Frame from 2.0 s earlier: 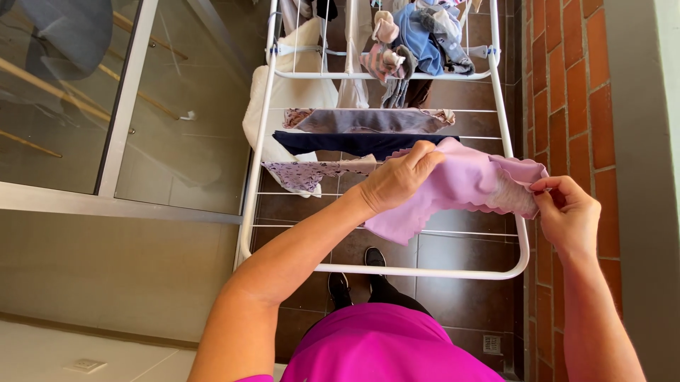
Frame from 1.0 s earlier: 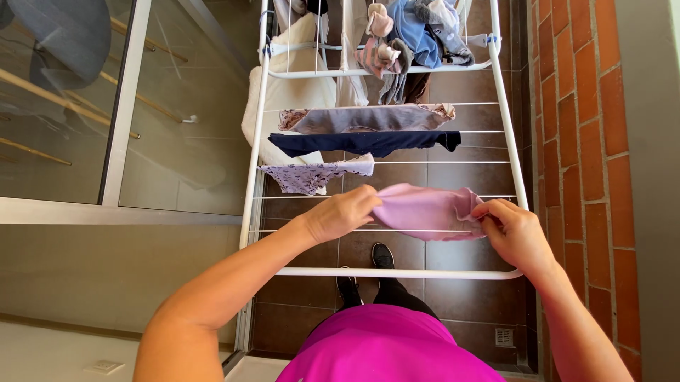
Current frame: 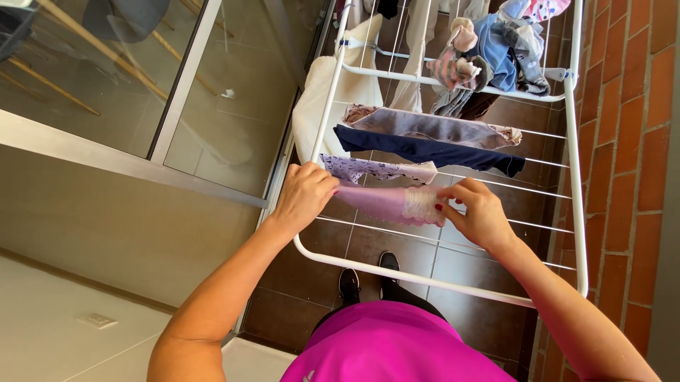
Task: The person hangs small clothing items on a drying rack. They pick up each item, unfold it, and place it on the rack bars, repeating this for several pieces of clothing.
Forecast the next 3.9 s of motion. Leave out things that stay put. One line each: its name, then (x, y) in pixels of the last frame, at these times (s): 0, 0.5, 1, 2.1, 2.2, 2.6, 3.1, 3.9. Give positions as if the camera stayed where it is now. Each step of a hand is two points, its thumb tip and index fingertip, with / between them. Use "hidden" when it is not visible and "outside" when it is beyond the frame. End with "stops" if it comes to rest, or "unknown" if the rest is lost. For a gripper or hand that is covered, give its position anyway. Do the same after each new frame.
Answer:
lilac-pink scalloped underwear: (388, 203) (388, 199) (392, 230) stops
light blue underwear: (495, 51) (495, 51) (495, 51) outside outside (511, 117) (413, 180) (302, 262)
left hand: (334, 188)/(335, 185) (325, 184)/(318, 187) (324, 190)/(324, 177) (426, 126)/(420, 100) (443, 116)/(428, 74) (405, 109)/(411, 112) (297, 116)/(299, 145) (307, 176)/(295, 165)
right hand: (443, 205)/(441, 196) (441, 210)/(443, 208) (508, 108)/(502, 107) outside outside outside (531, 114)/(528, 109) (340, 257)/(342, 263)

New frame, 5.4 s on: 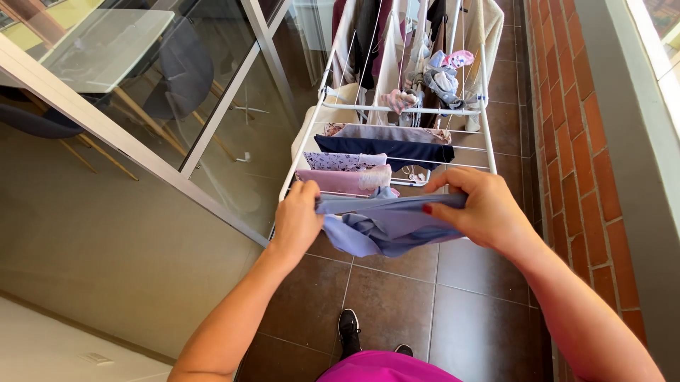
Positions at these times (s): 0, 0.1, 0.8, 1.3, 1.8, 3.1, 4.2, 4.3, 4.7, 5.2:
light blue underwear: (385, 223) (384, 225) (389, 305) (407, 307) (421, 270) (398, 238) (481, 267) (486, 262) (466, 231) (435, 215)
left hand: (319, 213)/(320, 198) (319, 203)/(324, 200) (388, 299)/(401, 318) (358, 296)/(336, 297) (344, 283)/(339, 285) (284, 241)/(269, 244) (382, 311)/(369, 305) (390, 304)/(384, 294) (401, 271)/(407, 257) (355, 271)/(353, 263)
right hand: (430, 210)/(427, 193) (436, 225)/(439, 201) (423, 260)/(418, 263) (471, 295)/(480, 304) (506, 305)/(508, 296) (534, 226)/(531, 223) (589, 240)/(590, 243) (588, 227)/(590, 231) (524, 185)/(532, 189) (488, 187)/(493, 188)

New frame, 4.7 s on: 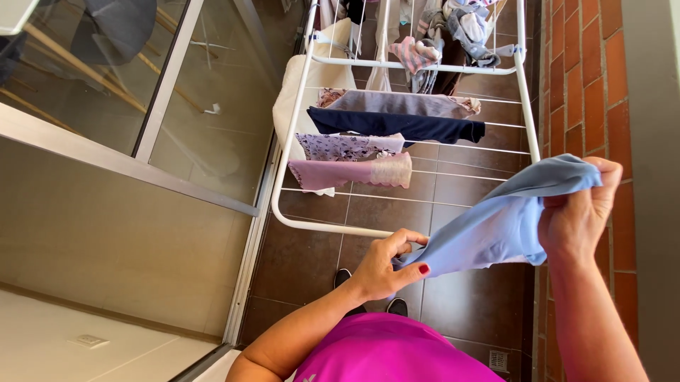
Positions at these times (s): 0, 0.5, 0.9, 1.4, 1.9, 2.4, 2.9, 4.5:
light blue underwear: (499, 221) (468, 209) (427, 224) (428, 238) (438, 176) (422, 184) (413, 199) (355, 245)
left hand: (423, 268)/(427, 247) (372, 274)/(368, 262) (433, 253)/(470, 169) (473, 223)/(484, 214) (288, 113)/(278, 113) (279, 110)/(268, 115) (271, 133)/(272, 123) (165, 233)/(136, 213)
right hand: (575, 166)/(584, 172) (539, 176)/(544, 176) (435, 212)/(437, 207) (428, 260)/(427, 233) (575, 216)/(602, 217) (589, 172)/(586, 163) (562, 191)/(572, 164) (491, 232)/(497, 228)

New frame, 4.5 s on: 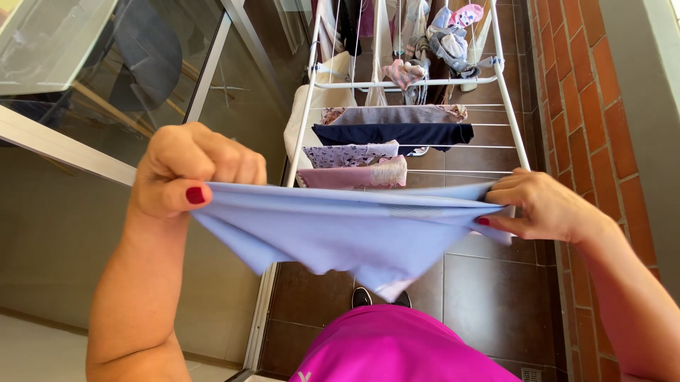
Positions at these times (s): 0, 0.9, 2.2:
light blue underwear: (356, 228) (424, 150) (405, 213)
left hand: (211, 192)/(187, 188) (249, 138)/(230, 131) (301, 212)/(297, 207)
right hand: (484, 223)/(490, 220) (599, 148)/(610, 104) (525, 228)/(524, 221)

